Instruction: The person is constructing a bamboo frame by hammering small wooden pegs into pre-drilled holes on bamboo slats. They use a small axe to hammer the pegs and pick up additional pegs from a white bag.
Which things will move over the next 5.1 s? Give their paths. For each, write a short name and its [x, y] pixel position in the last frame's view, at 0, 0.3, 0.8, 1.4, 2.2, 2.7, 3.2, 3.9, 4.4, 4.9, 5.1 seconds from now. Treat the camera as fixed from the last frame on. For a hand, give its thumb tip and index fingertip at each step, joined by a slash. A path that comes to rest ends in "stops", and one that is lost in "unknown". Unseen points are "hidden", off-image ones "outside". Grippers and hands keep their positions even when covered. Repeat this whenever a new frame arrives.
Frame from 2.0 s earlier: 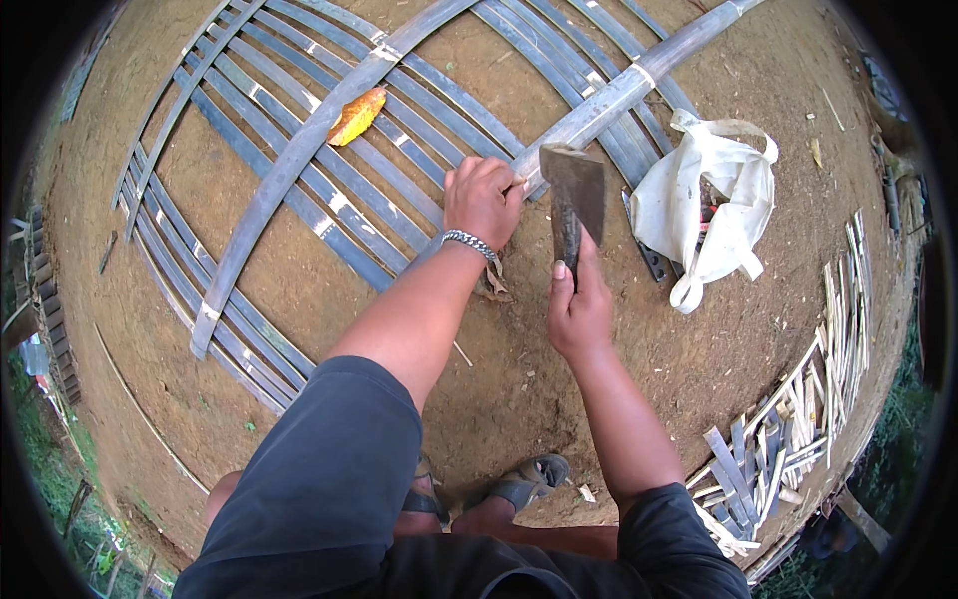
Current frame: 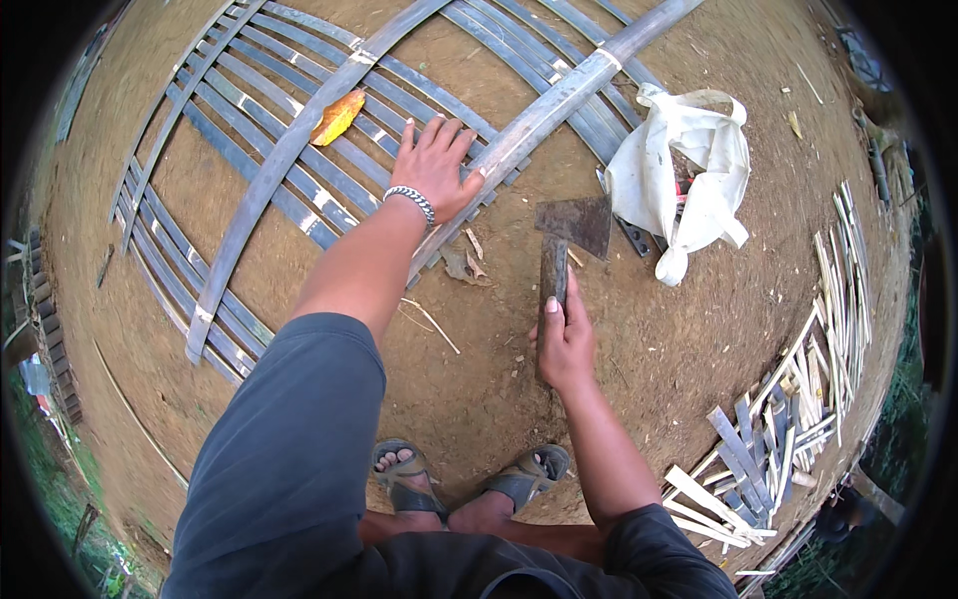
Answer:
small axe: [563, 252] [549, 253] [539, 193] [528, 170] [528, 179] [515, 170] [535, 181] [605, 193] [584, 200] [528, 185] [584, 220]
right hand: [549, 301]/[565, 267] [538, 306]/[554, 271] [546, 254]/[559, 214] [548, 237]/[557, 195] [545, 245]/[558, 206] [553, 232]/[569, 186] [546, 242]/[561, 206] [557, 246]/[589, 201] [545, 254]/[577, 211] [536, 246]/[554, 210] [583, 277]/[602, 238]

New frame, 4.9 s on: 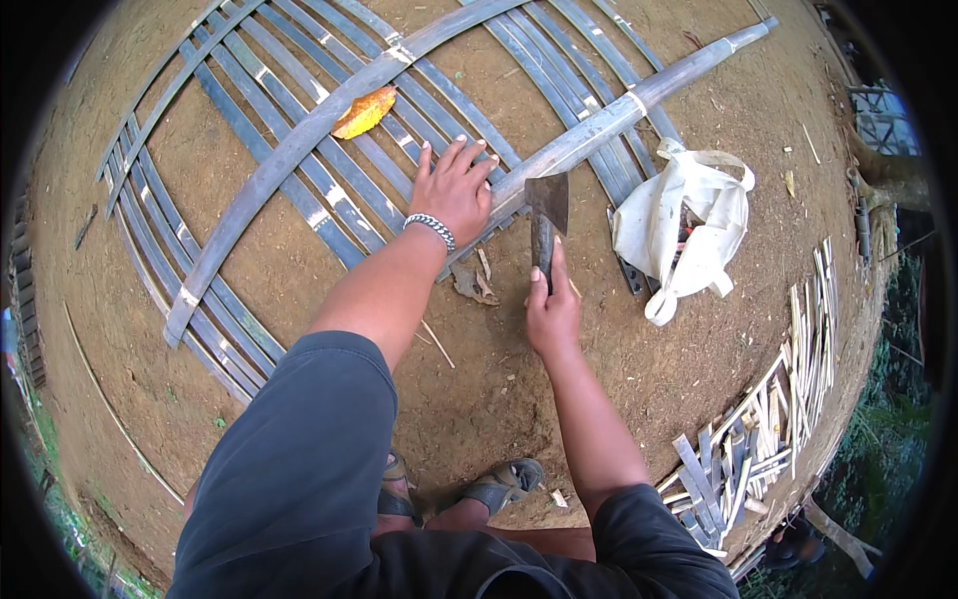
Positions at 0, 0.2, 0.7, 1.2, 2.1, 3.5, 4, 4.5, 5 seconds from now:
small axe: [545, 219] [591, 259] [603, 326] stops
left hand: [478, 191]/[488, 164] [474, 188]/[483, 161] [467, 182]/[471, 147] [673, 208]/[673, 203] [635, 206]/[628, 200] [502, 154]/[499, 149] stops
right hand: [537, 273]/[558, 241] [576, 307]/[599, 273] [611, 364]/[624, 335] [599, 363]/[605, 333] [599, 364]/[605, 336] [608, 364]/[623, 338] stops

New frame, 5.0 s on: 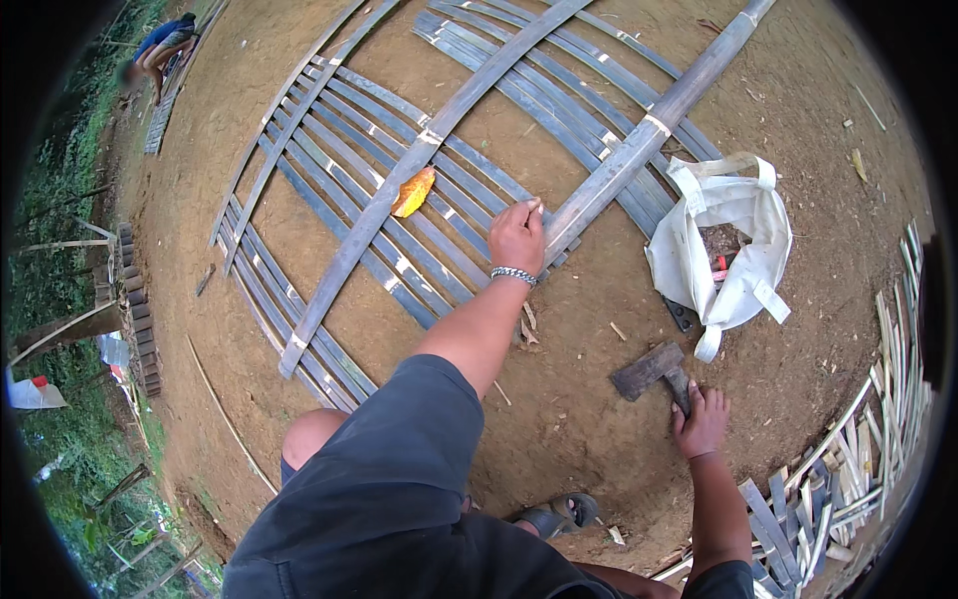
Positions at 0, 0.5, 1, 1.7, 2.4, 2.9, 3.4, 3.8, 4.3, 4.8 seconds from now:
small axe: [660, 370] [660, 370] [660, 370] [660, 370] [620, 305] [591, 246] [585, 252] [604, 247] stops
small thin peg: [537, 205] [546, 206] [557, 222] [562, 225] [566, 227] [564, 226] [563, 228] hidden hidden hidden
left hand: [540, 209]/[536, 205] [544, 207]/[541, 205] [556, 223]/[552, 222] [558, 227]/[554, 227] [564, 233]/[560, 232] [563, 235]/[557, 234] [564, 235]/[559, 234] [537, 217]/[539, 201] [531, 214]/[524, 185] [537, 215]/[526, 184]
right hand: [676, 409]/[694, 383] [678, 406]/[694, 379] [678, 407]/[693, 381] [678, 408]/[694, 382] [593, 360]/[623, 318] [593, 300]/[606, 249] [594, 301]/[606, 250] [595, 299]/[616, 254] [592, 297]/[604, 245] [597, 297]/[605, 243]

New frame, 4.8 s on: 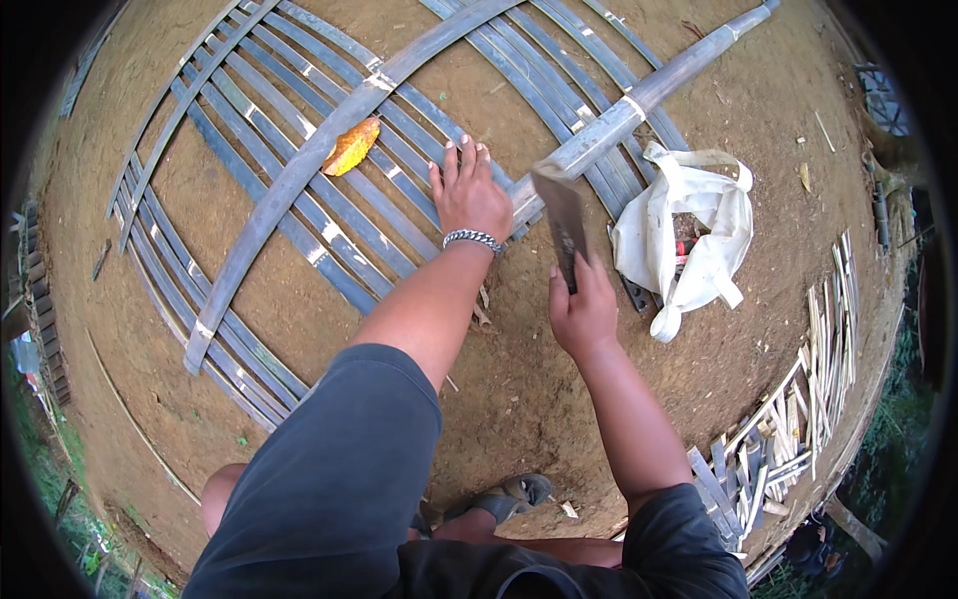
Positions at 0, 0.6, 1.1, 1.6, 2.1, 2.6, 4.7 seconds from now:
small axe: [563, 217] [584, 211] [608, 205] [639, 232] [586, 226] [550, 222] [594, 380]
right hand: [558, 274]/[578, 220] [569, 265]/[594, 228] [569, 263]/[596, 225] [564, 268]/[599, 230] [554, 274]/[578, 237] [554, 273]/[572, 219] [619, 407]/[613, 355]

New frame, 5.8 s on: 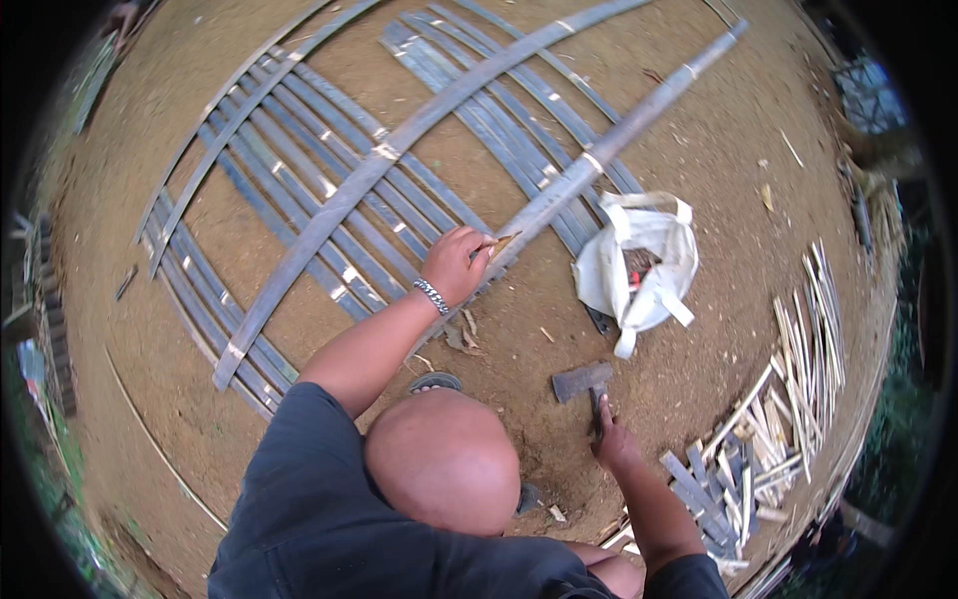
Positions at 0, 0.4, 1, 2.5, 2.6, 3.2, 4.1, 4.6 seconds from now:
yellow leaf: [500, 244] [530, 306] stops
left hand: [489, 253]/[488, 244] [600, 291]/[601, 281] [627, 236]/[632, 235] [625, 252]/[620, 250] [626, 253]/[621, 251] [623, 250]/[622, 248] [615, 245]/[619, 247] [624, 246]/[620, 249]
right hand: [592, 449]/[609, 396] [585, 438]/[601, 399] [573, 409]/[583, 398] [574, 409]/[585, 397] stops

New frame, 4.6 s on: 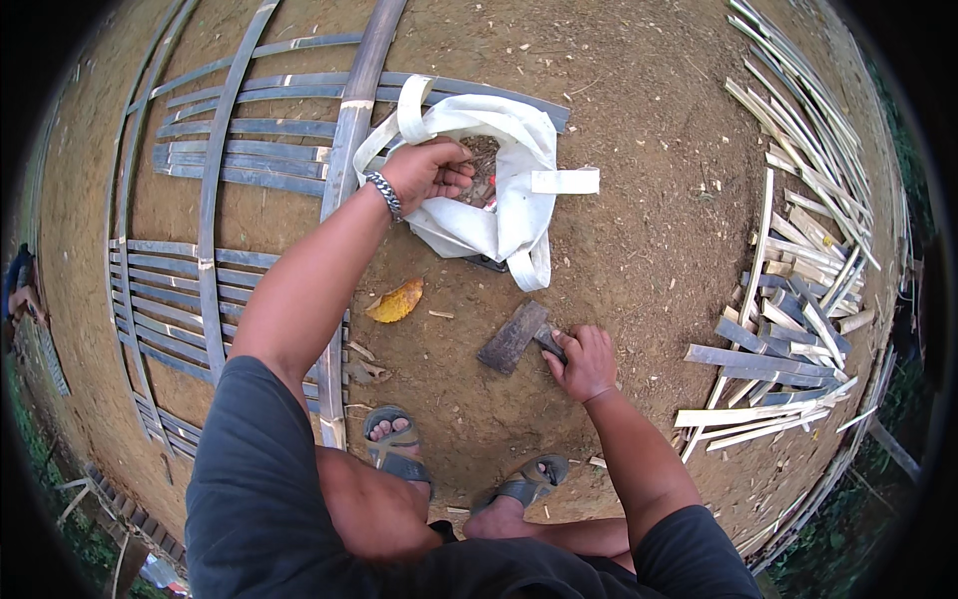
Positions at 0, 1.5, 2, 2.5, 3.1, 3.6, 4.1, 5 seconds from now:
left hand: [464, 153]/[467, 157] [437, 134]/[442, 155] [442, 144]/[462, 141] [472, 148]/[467, 150] [464, 173]/[468, 167] [469, 148]/[458, 153] [462, 146]/[466, 149] [477, 171]/[478, 167]

